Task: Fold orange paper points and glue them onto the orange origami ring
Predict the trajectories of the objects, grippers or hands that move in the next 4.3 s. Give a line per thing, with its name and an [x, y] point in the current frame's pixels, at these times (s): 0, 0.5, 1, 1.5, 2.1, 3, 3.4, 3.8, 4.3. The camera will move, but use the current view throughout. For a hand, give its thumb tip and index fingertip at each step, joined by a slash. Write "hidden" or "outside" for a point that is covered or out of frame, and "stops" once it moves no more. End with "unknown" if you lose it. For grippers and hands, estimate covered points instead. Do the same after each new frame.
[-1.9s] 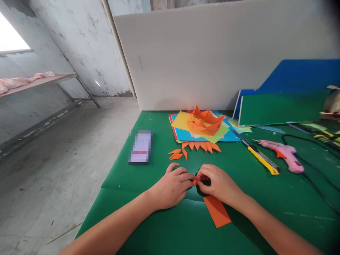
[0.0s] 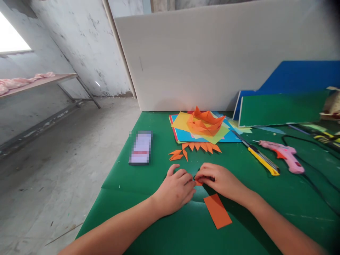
right hand: [200, 176]/[197, 182] [199, 180]/[197, 184] [200, 178]/[198, 182] [199, 179]/[198, 182] [199, 182]/[202, 186] [202, 182]/[205, 187] [201, 185]/[200, 185] stops

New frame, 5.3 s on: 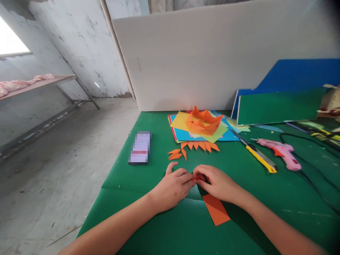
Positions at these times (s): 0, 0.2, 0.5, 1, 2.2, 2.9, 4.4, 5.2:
left hand: [191, 187]/[196, 184] [191, 187]/[196, 184] [191, 186]/[195, 186] [193, 183]/[191, 179] [197, 175]/[189, 178] [196, 180]/[189, 180] [194, 176]/[190, 177] [193, 173]/[190, 178]
right hand: [199, 179]/[198, 182] [199, 179]/[198, 181] [200, 179]/[196, 178] [197, 180]/[198, 183] [194, 175]/[198, 181] [193, 175]/[192, 177] [196, 178]/[192, 181] [196, 180]/[191, 180]

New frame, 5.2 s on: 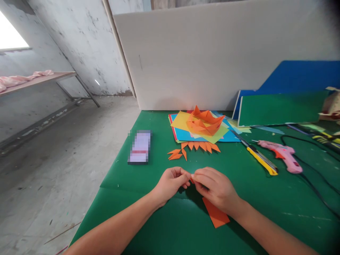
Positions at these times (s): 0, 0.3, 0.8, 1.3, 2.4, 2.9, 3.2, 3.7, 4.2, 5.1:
left hand: [194, 174]/[190, 179] [195, 174]/[190, 179] [192, 174]/[190, 178] [192, 174]/[189, 177] [193, 172]/[189, 175] [187, 180]/[187, 185] stops
right hand: [197, 181]/[192, 181] [195, 176]/[195, 178] [193, 175]/[195, 179] [192, 173]/[193, 178] [193, 174]/[195, 178] [193, 176]/[194, 174] [194, 175]/[193, 180] [195, 184]/[191, 186] [195, 180]/[194, 185] [195, 180]/[194, 183]

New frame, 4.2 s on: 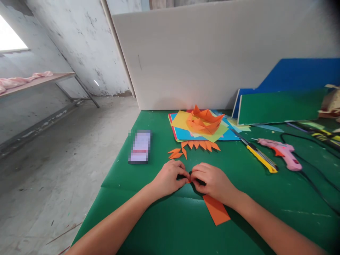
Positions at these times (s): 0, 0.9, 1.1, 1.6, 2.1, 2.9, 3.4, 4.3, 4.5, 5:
small folded orange paper point: [190, 181] [190, 180] [190, 179] [191, 179] [191, 178] [190, 179] [191, 178] [192, 180] [192, 179] [195, 171]
right hand: [195, 178]/[194, 183] [195, 179]/[195, 181] [195, 179]/[195, 181] [194, 177]/[195, 180] [194, 176]/[192, 177] [195, 176]/[194, 179] [195, 176]/[194, 179] [197, 178]/[191, 175] [195, 181]/[192, 180] [193, 175]/[193, 170]

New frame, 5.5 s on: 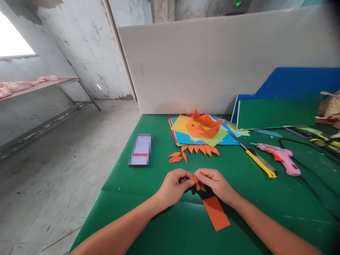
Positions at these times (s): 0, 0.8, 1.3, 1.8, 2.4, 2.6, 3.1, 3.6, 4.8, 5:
small folded orange paper point: [195, 179] [180, 164] [181, 163] [179, 160] stops
orange paper rectangle: [216, 213] [209, 203] [206, 200] [203, 195] [198, 181] [192, 177] [193, 179] [195, 174] stops
left hand: [195, 181]/[194, 185] [177, 163]/[180, 165] [179, 172]/[182, 165] [181, 174]/[184, 164] [193, 184]/[190, 177] [188, 180]/[188, 167] [198, 186]/[191, 175] [190, 178]/[191, 180] [192, 176]/[193, 176] [193, 176]/[194, 176]
right hand: [195, 174]/[197, 186] [203, 206]/[195, 198] [199, 201]/[197, 199] [203, 200]/[194, 192] [195, 181]/[196, 172] [194, 188]/[191, 173] [195, 181]/[195, 178] [198, 173]/[200, 176] [198, 174]/[203, 176] [198, 173]/[202, 173]

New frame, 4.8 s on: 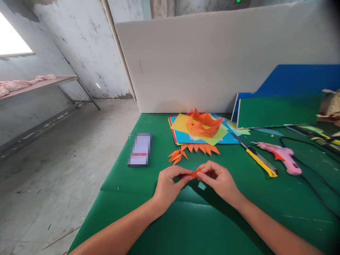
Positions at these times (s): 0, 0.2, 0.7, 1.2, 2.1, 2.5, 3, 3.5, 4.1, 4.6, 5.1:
orange paper rectangle: [195, 174] [195, 174] [195, 175] [194, 175] [189, 177] [192, 174] [190, 175] [195, 176] [187, 172] [188, 174] [190, 175]
left hand: [192, 176]/[193, 175] [192, 176]/[194, 176] [193, 177]/[196, 176] [192, 177]/[197, 175] [194, 179]/[187, 169] [192, 178]/[187, 169] [194, 179]/[187, 166] [190, 180]/[191, 174] [185, 177]/[183, 167] [189, 179]/[187, 169] [185, 177]/[191, 178]
right hand: [198, 173]/[203, 176] [198, 173]/[202, 173] [197, 173]/[197, 174] [196, 172]/[197, 175] [196, 173]/[197, 176] [199, 169]/[199, 172] [198, 170]/[198, 173] [197, 177]/[197, 174] [203, 170]/[204, 165] [197, 176]/[192, 177] [194, 180]/[191, 179]

